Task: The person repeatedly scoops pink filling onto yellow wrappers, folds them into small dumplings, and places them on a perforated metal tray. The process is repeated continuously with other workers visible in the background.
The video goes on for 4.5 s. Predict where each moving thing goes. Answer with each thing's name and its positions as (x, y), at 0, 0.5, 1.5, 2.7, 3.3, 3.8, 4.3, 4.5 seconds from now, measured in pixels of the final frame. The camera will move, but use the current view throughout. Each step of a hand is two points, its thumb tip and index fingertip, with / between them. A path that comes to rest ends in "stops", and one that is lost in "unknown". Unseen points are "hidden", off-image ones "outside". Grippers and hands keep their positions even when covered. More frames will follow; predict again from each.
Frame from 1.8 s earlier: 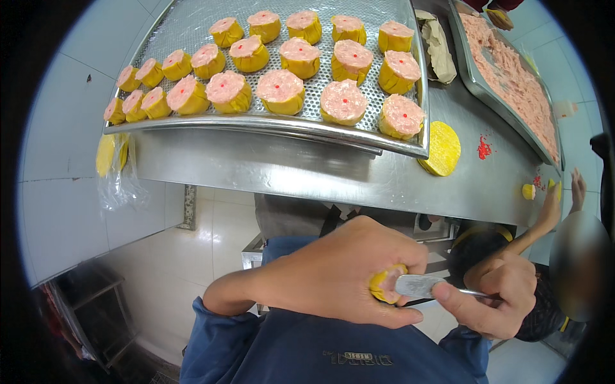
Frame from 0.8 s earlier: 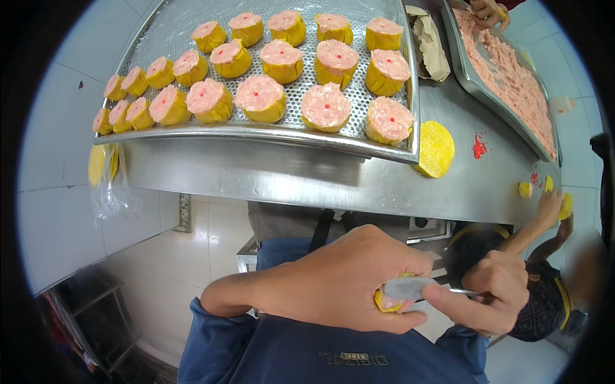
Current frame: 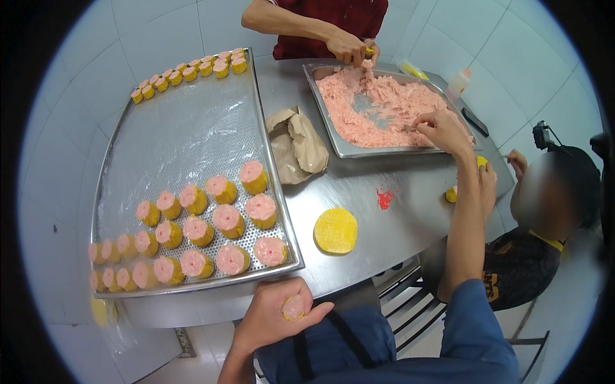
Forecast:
small metal spatula: (413, 128) (406, 128) (385, 263) (376, 332) (386, 332) (386, 329) (389, 327) (382, 340)
yellow dumpling with pink filling: (295, 307) (293, 306) (325, 318) (342, 349) (332, 354) (338, 354) (336, 351) (342, 359)
left hand: (328, 308)/(303, 313) (326, 310)/(304, 310) (356, 328)/(336, 314) (364, 356)/(344, 340) (356, 361)/(337, 350) (355, 357)/(339, 347) (357, 360)/(342, 343) (366, 361)/(352, 337)
right hand: (421, 127)/(422, 129) (413, 127)/(412, 133) (401, 267)/(385, 256) (405, 341)/(379, 332) (407, 344)/(388, 335) (407, 335)/(382, 335) (396, 332)/(385, 333) (392, 341)/(379, 345)

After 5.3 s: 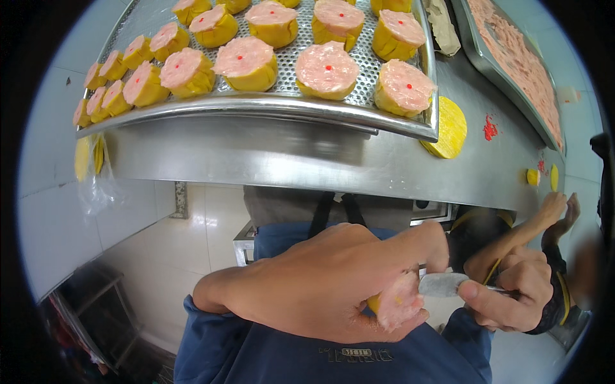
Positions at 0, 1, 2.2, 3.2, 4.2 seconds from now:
small metal spatula: (459, 286) (464, 287) (441, 299) (465, 293) (450, 285)
yellow dumpling with pink filling: (396, 302) (398, 298) (402, 314) (400, 305) (404, 304)
left hand: (422, 314)/(400, 291) (422, 321)/(409, 290) (425, 328)/(414, 300) (424, 326)/(426, 282) (430, 316)/(409, 289)
right hand: (448, 296)/(461, 296) (449, 303)/(460, 301) (444, 307)/(448, 312) (452, 304)/(467, 305) (450, 310)/(453, 299)

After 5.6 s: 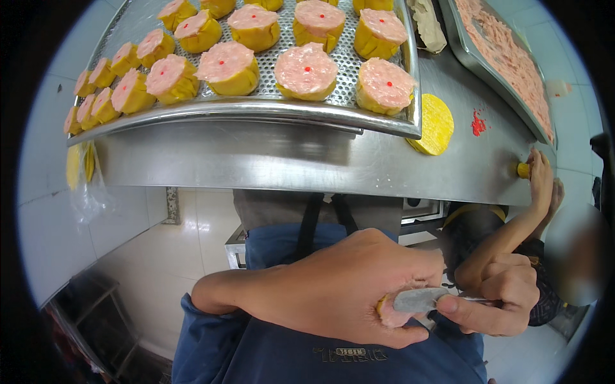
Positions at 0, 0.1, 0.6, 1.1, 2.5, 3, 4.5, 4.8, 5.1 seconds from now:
small metal spatula: (437, 300) (436, 290) (458, 289) (449, 283) (442, 284) (487, 164) (491, 210) (483, 166) (477, 144)
yellow dumpling with pink filling: (397, 308) (399, 307) (392, 302) (393, 300) (400, 302) (367, 271) (462, 184) (412, 66) outside
left hand: (422, 329)/(414, 298) (420, 325)/(412, 293) (421, 324)/(425, 276) (419, 318)/(400, 286) (421, 325)/(408, 295) (394, 290)/(415, 246) (457, 194)/(478, 171) (420, 111)/(438, 48) (152, 0)/outside
right hand: (450, 307)/(447, 303) (449, 302)/(444, 297) (443, 303)/(456, 302) (449, 306)/(449, 294) (455, 299)/(449, 291) (494, 190)/(493, 168) (494, 230)/(502, 211) (490, 185)/(489, 168) (485, 169)/(482, 150)

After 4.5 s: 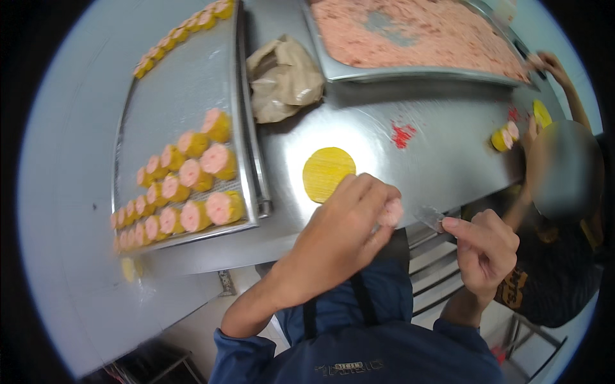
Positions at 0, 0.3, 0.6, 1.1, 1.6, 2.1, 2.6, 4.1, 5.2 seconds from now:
small metal spatula: (440, 223) (418, 177) (415, 152) (421, 143) (421, 144) (414, 148) (403, 155) (412, 179) (388, 190)
yellow dumpling with pink filling: (389, 212) (211, 201) (126, 171) (142, 182) (144, 180) (133, 183) stops
round yellow wrapper: hidden hidden hidden hidden hidden hidden (327, 171) (368, 201) (380, 196)
round yellow wrapper: hidden hidden hidden hidden hidden hidden hidden (368, 204) (382, 196)
left hand: (386, 225)/(395, 194) (224, 223)/(209, 183) (128, 175)/(126, 166) (147, 188)/(146, 177) (148, 188)/(148, 176) (160, 256)/(134, 230) (338, 202)/(341, 190) (340, 196)/(330, 171) (361, 220)/(360, 204)
right hand: (459, 240)/(449, 220) (439, 192)/(424, 176) (436, 173)/(423, 155) (441, 165)/(430, 150) (443, 164)/(431, 148) (434, 170)/(422, 152) (423, 175)/(414, 158) (386, 211)/(388, 198) (380, 216)/(382, 200)

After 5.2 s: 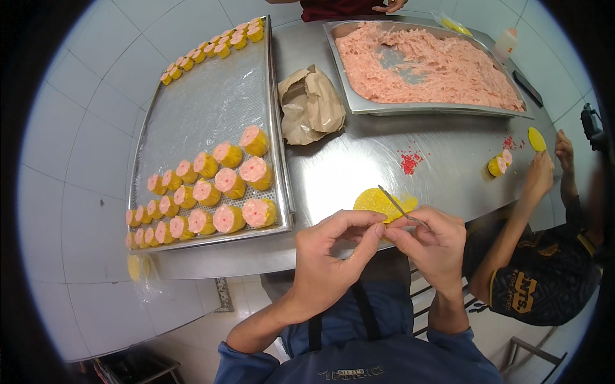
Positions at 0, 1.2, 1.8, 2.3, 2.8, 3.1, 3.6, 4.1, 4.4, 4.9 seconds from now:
small metal spatula: (399, 207) (398, 206) (398, 205) (396, 219) (403, 212) (408, 208) (394, 189) (462, 80) (464, 72) (453, 72)
round yellow wrapper: (392, 211) (386, 219) (385, 225) (390, 235) (388, 233) (387, 237) (321, 260) (341, 261) (341, 242) (346, 242)
round yellow wrapper: (394, 211) (388, 219) (388, 224) (393, 233) (390, 230) (392, 230) (376, 216) stops
left hand: (376, 231)/(376, 218) (385, 234)/(381, 223) (383, 237)/(382, 225) (382, 240)/(379, 230) (382, 240)/(380, 232) (378, 239)/(375, 226) (306, 268)/(290, 242) (340, 259)/(342, 248) (341, 236)/(348, 226) (347, 237)/(354, 228)
right hand: (391, 229)/(394, 215) (396, 230)/(402, 216) (396, 234)/(402, 222) (394, 238)/(398, 229) (397, 235)/(400, 226) (398, 234)/(402, 225) (404, 207)/(405, 194) (468, 80)/(466, 79) (468, 71)/(469, 71) (453, 70)/(456, 74)

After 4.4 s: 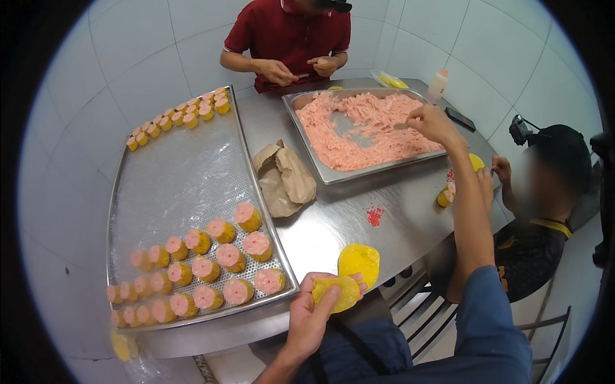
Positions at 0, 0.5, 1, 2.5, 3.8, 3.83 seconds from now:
small metal spatula: (406, 126) (395, 128) (395, 126) (394, 207) (373, 133) (372, 133)
round yellow wrapper: (335, 293) (339, 292) (343, 295) (347, 284) stops
left hand: (335, 288)/(336, 279) (339, 288)/(342, 280) (336, 286)/(343, 279) (326, 276)/(348, 254) (346, 283)/(344, 263) (346, 282)/(345, 263)
right hand: (409, 124)/(409, 124) (396, 125)/(398, 128) (396, 124)/(397, 125) (405, 217)/(392, 202) (383, 132)/(380, 133) (381, 132)/(378, 134)

